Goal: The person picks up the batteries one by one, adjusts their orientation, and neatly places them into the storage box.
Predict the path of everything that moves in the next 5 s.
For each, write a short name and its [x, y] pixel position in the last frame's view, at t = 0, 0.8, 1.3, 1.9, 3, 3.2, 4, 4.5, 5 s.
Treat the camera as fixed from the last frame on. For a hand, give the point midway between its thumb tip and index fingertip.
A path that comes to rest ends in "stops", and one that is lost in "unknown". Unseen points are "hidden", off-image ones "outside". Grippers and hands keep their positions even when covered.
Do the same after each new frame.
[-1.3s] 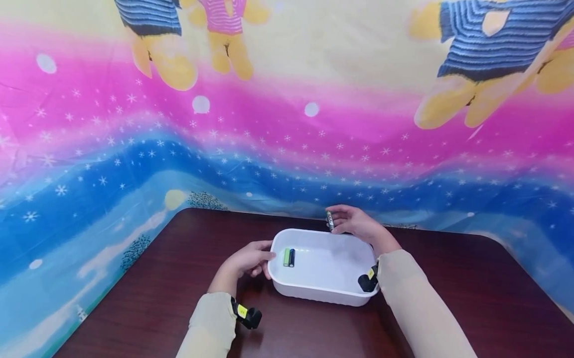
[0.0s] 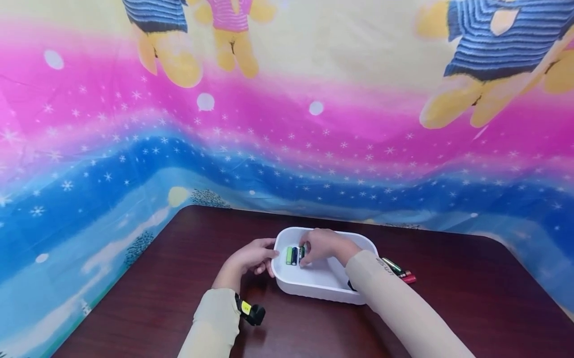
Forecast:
red battery: [409, 279] [409, 279] [409, 279] [409, 279] hidden hidden [412, 252] [402, 240] [392, 236]
right hand: [303, 258] [301, 258] [304, 248] [360, 232] [411, 276] [410, 276] [416, 258] [404, 241] [394, 236]

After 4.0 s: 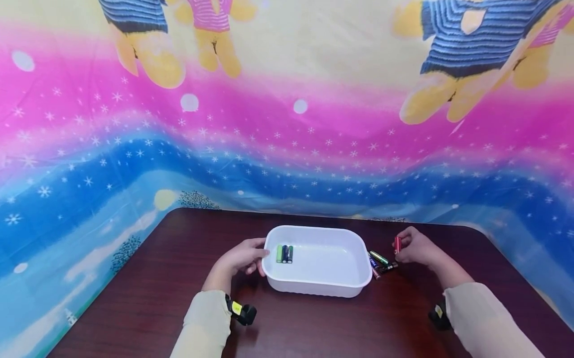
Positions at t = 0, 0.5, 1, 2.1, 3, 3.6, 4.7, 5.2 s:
red battery: [397, 245] [387, 234] [378, 229] [353, 213] [330, 206] [320, 212] [302, 248] [298, 251]
right hand: [402, 250] [389, 234] [380, 230] [354, 215] [333, 207] [321, 213] [306, 255] [302, 257]

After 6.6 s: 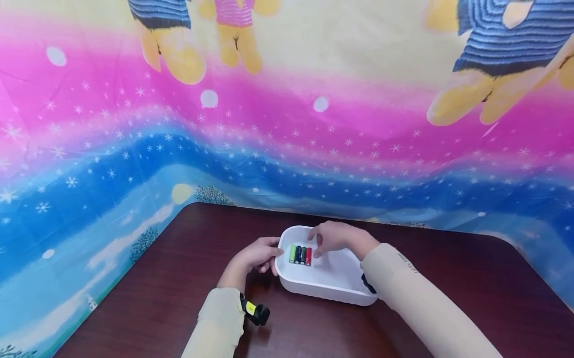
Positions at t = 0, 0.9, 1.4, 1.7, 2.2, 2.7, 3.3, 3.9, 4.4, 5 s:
black battery with gold tip: [409, 274] [409, 274] hidden hidden hidden [417, 267] [419, 256] [413, 250] [409, 244] [397, 235]
right hand: [314, 249] [413, 258] [412, 276] [412, 277] [413, 279] [421, 270] [422, 259] [415, 252] [411, 244] [398, 234]

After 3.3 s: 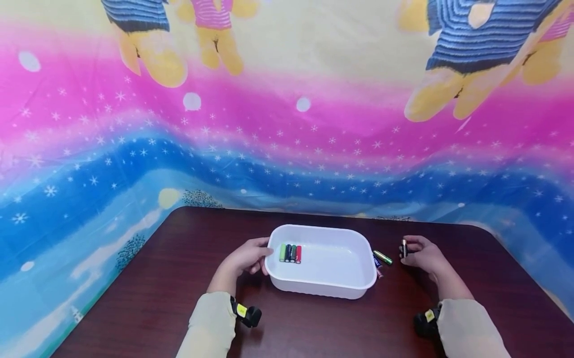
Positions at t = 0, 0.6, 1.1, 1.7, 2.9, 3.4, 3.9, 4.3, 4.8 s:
black battery with gold tip: [404, 249] [398, 243] [393, 237] [382, 229] [343, 212] [334, 208] [323, 217] [312, 237] [309, 250]
right hand: [407, 251] [400, 245] [396, 238] [383, 228] [346, 211] [336, 210] [326, 218] [316, 240] [313, 252]

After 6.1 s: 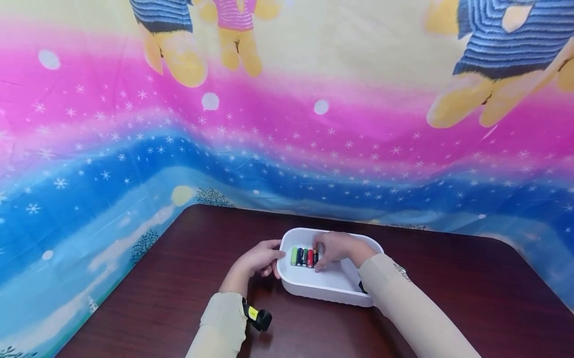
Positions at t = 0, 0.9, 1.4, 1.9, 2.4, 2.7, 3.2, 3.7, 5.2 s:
green and yellow battery: [397, 266] [397, 266] [397, 266] [397, 267] [400, 260] [396, 253] [393, 238] [385, 225] [347, 214]
right hand: [318, 261] [387, 240] [404, 268] [402, 269] [403, 265] [400, 256] [397, 239] [389, 225] [349, 214]

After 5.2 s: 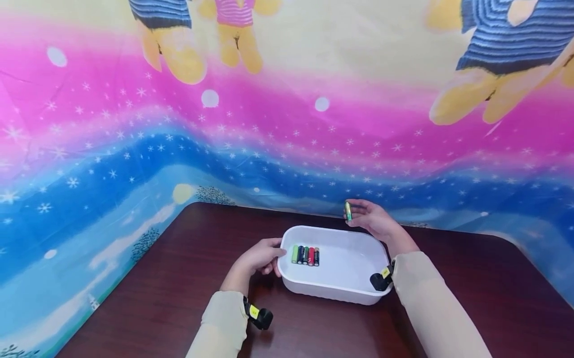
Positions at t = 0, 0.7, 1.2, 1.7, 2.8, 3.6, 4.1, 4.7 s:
green and yellow battery: [348, 212] [330, 239] [326, 256] stops
blue battery: [393, 270] [393, 270] [393, 270] [393, 270] [393, 270] [393, 270] [394, 266] [395, 246]
right hand: [350, 213] [333, 243] [328, 259] [326, 260] [386, 244] [392, 270] [396, 267] [397, 246]

